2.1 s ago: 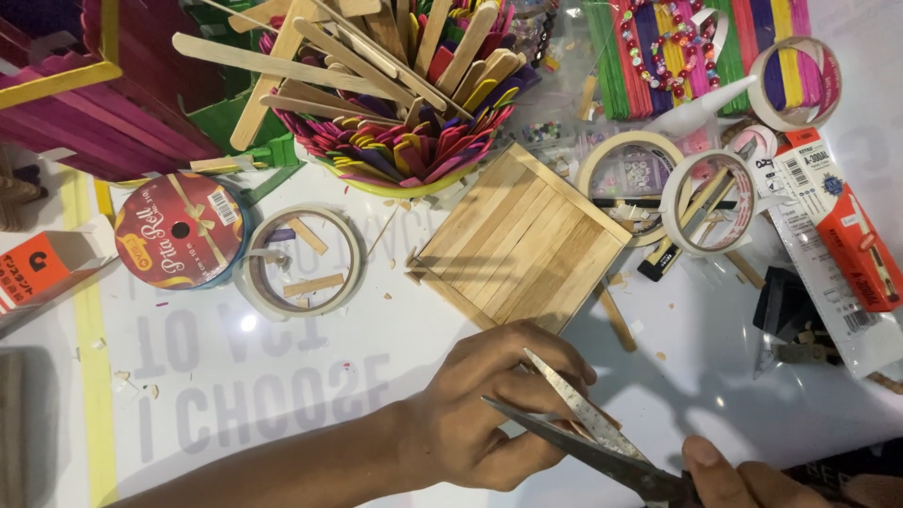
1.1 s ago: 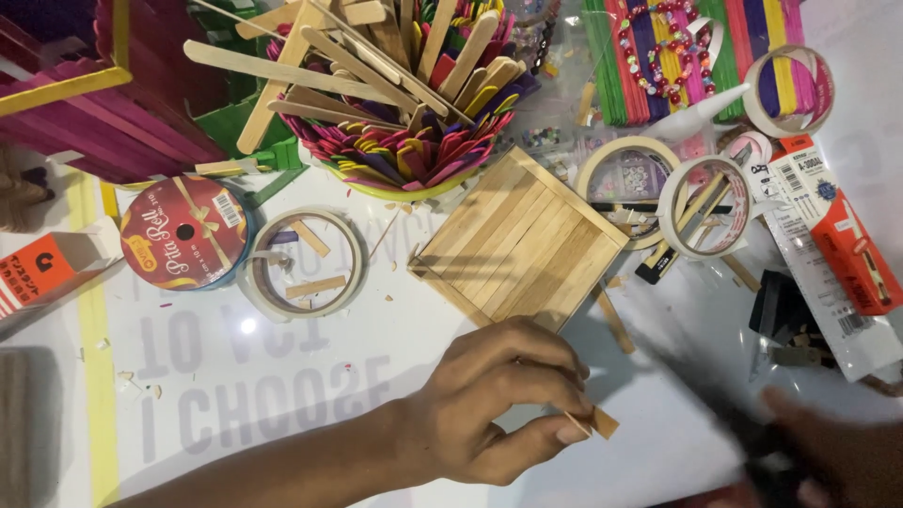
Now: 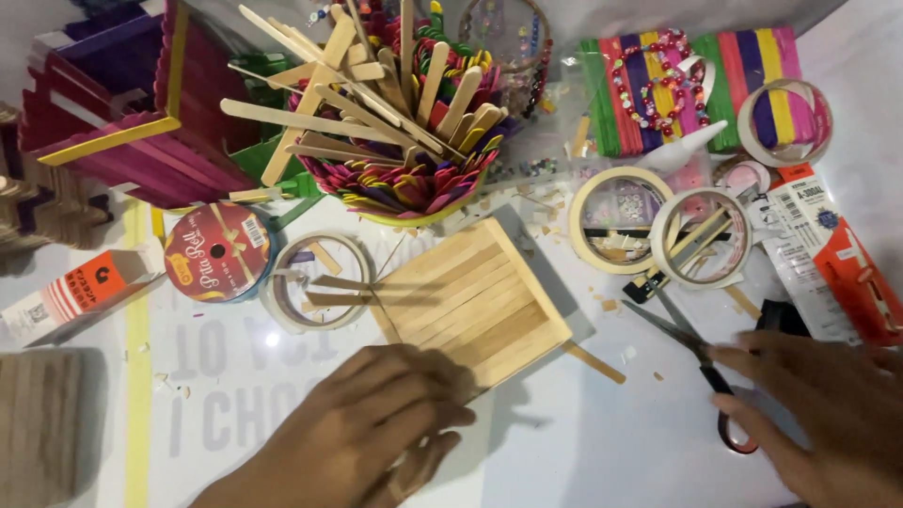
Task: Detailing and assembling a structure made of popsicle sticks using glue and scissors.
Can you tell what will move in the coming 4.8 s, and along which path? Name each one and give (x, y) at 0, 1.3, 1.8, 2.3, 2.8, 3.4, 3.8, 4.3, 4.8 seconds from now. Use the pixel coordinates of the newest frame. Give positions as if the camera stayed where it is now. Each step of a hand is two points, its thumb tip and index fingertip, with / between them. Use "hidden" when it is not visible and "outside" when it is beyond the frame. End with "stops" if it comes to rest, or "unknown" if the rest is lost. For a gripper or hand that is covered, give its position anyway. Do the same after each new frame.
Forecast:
popsicle stick structure: (468, 310) (419, 338) (479, 383) (509, 347) (502, 347) (493, 357) (493, 360) (508, 341) (508, 336)
scissors with black and red handles: (703, 360) hidden hidden (728, 353) stops
left hand: (452, 437)/(468, 419) (342, 424)/(334, 385) (365, 378)/(391, 346) (418, 293)/(412, 269) (427, 304)/(405, 277) (414, 293)/(407, 279) (413, 298)/(404, 282) (385, 401)/(398, 388) (395, 396)/(405, 380)
right hand: (720, 403)/(709, 351) (618, 339)/(601, 325) (540, 336)/(537, 282) (570, 276)/(581, 266) (569, 278)/(569, 275) (572, 281)/(553, 276) (570, 286)/(556, 274) (624, 326)/(618, 314) (621, 348)/(638, 338)

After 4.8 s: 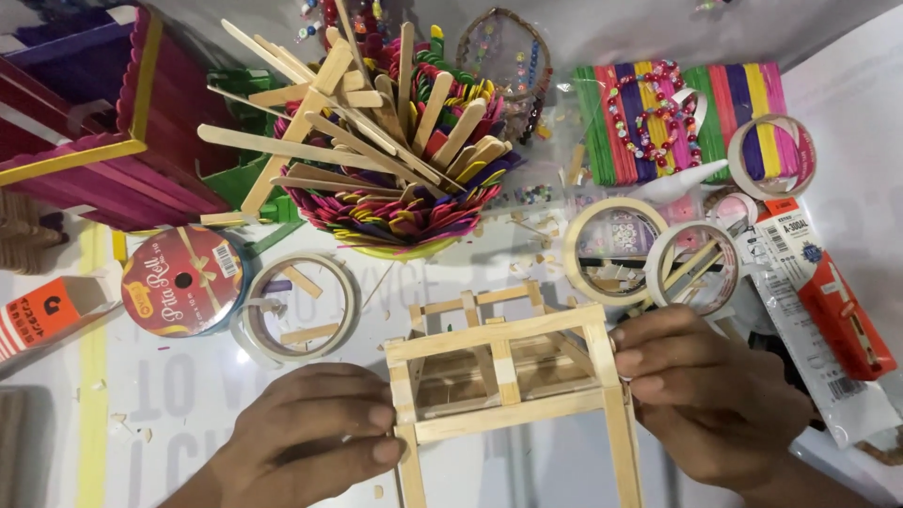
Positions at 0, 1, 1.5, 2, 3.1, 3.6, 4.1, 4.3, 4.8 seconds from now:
popsicle stick structure: (508, 384) (507, 410) (531, 408) (566, 409) (450, 414) (443, 441) (498, 445) (500, 454) (580, 457)
left hand: (385, 452)/(398, 437) (411, 360)/(406, 334) (414, 374)/(421, 346) (459, 467)/(458, 443) (403, 337)/(409, 301) (394, 365)/(411, 341) (466, 383)/(490, 357) (484, 418)/(503, 382) (573, 464)/(583, 439)
right hand: (623, 394)/(643, 386) (581, 326)/(573, 305) (575, 312)/(562, 298) (565, 334)/(551, 312) (543, 448)/(542, 367) (537, 492)/(528, 439) (571, 496)/(582, 479) (612, 482)/(577, 473) outside/(597, 474)

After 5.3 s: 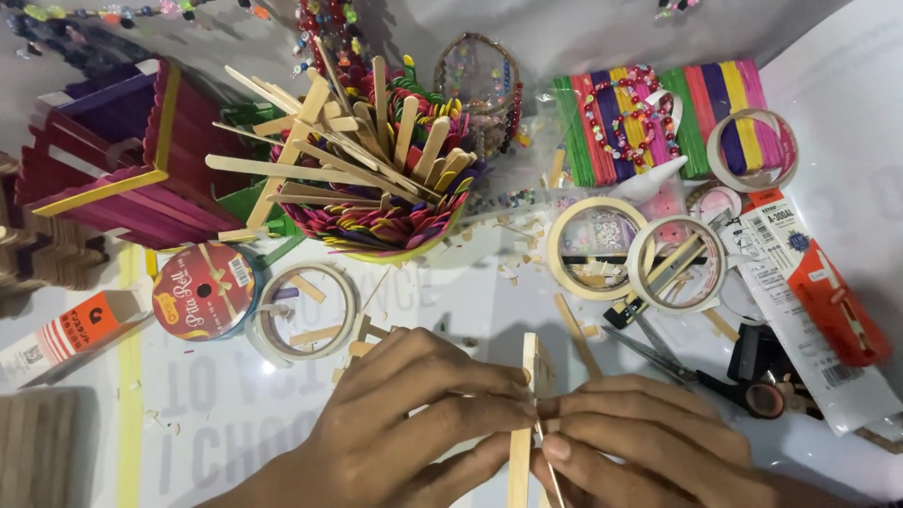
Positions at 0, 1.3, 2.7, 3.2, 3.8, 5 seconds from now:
popsicle stick structure: (522, 416) (426, 394) (504, 438) (506, 436) (453, 411) (379, 437)
left hand: (519, 442)/(527, 410) (499, 411)/(501, 410) (521, 439)/(499, 383) (511, 421)/(498, 398) (465, 407)/(448, 382) (392, 429)/(358, 403)
right hand: (540, 462)/(540, 440) (641, 473)/(632, 430) (544, 430)/(550, 398) (780, 352)/(776, 317) (791, 355)/(776, 328) (708, 270)/(693, 241)

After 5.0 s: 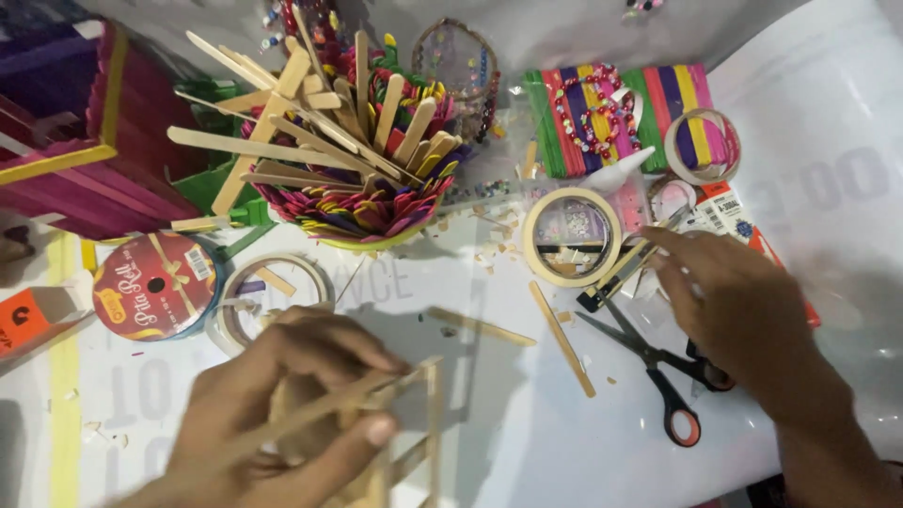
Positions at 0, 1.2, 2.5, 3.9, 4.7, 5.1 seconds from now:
popsicle stick structure: (374, 430) (412, 421) (396, 433) (437, 405) (423, 411) (423, 447)
scissors with black and red handles: (656, 361) (656, 361) (661, 377) (561, 430) (684, 364) (585, 346)
yellow and black utility knife: (624, 268) (638, 283) (618, 274) stops
left hand: (388, 421)/(349, 396) (359, 428)/(389, 380) (332, 421)/(360, 377) (368, 423)/(367, 386) (359, 408)/(361, 373) (402, 389)/(376, 366)
right hand: (668, 258)/(654, 231) (626, 279)/(649, 234) (701, 409)/(681, 360) (627, 464)/(601, 408) (677, 393)/(662, 380) (650, 384)/(605, 356)

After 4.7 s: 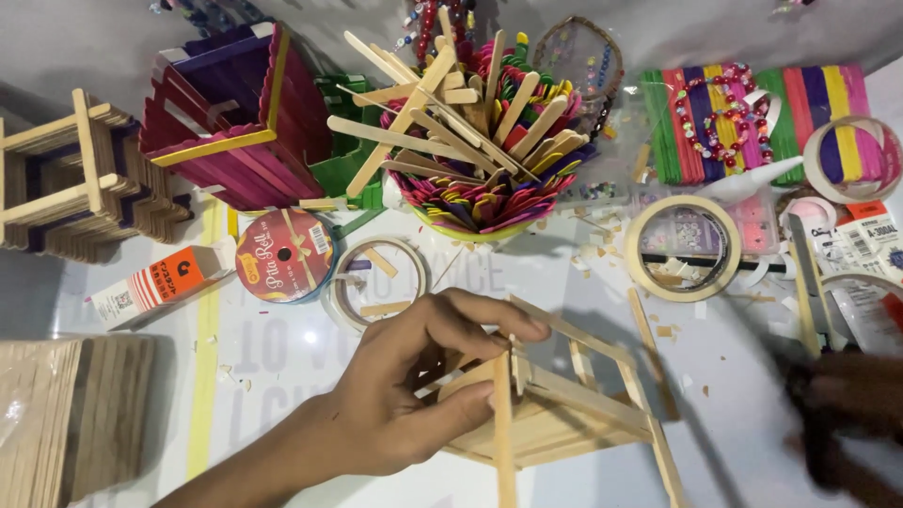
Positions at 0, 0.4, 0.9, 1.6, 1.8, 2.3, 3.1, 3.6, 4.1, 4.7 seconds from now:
popsicle stick structure: (550, 402) (539, 437) (538, 450) (545, 446) (547, 446) (543, 447) (540, 461) (535, 460) (532, 463) (521, 468)
scissors with black and red handles: (804, 402) (686, 365) (622, 302) stops
left hand: (487, 389)/(489, 356) (519, 378)/(496, 352) (553, 405)/(520, 382) (551, 403)/(522, 379) (552, 414)/(521, 385) (552, 405)/(521, 382) (551, 436)/(523, 403) (559, 425)/(523, 394) (557, 429)/(526, 401) (538, 439)/(518, 402)
right hand: (790, 433)/(771, 416) (761, 418)/(706, 379) (569, 404)/(561, 378) (575, 374)/(575, 376) (583, 389)/(574, 385) (574, 378)/(580, 382) (584, 409)/(578, 395) (579, 419)/(588, 416) (583, 394)/(588, 406) (572, 422)/(569, 406)

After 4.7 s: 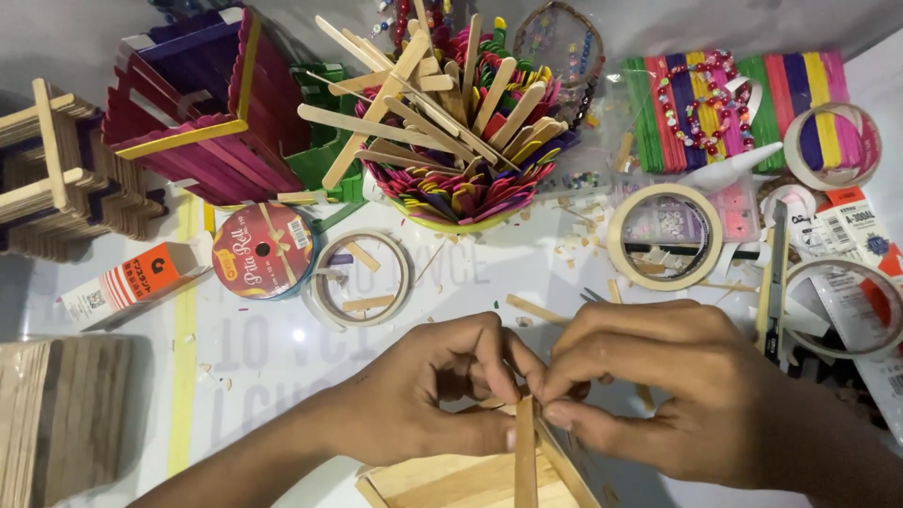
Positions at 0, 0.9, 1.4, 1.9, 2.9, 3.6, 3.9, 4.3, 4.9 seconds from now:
popsicle stick structure: (501, 466) (537, 363) (555, 362) (559, 394) (547, 407) (552, 407) stops
left hand: (519, 436)/(499, 399) (527, 443)/(514, 442) (530, 474)/(523, 447) (462, 485)/(468, 423) (598, 423)/(597, 360) stops
right hand: (551, 419)/(549, 402) (599, 424)/(601, 384) (657, 414)/(672, 322) (656, 388)/(651, 326) (620, 416)/(602, 386) (624, 424)/(609, 377) (621, 425)/(612, 379) (623, 423)/(615, 388) (635, 397)/(621, 380)

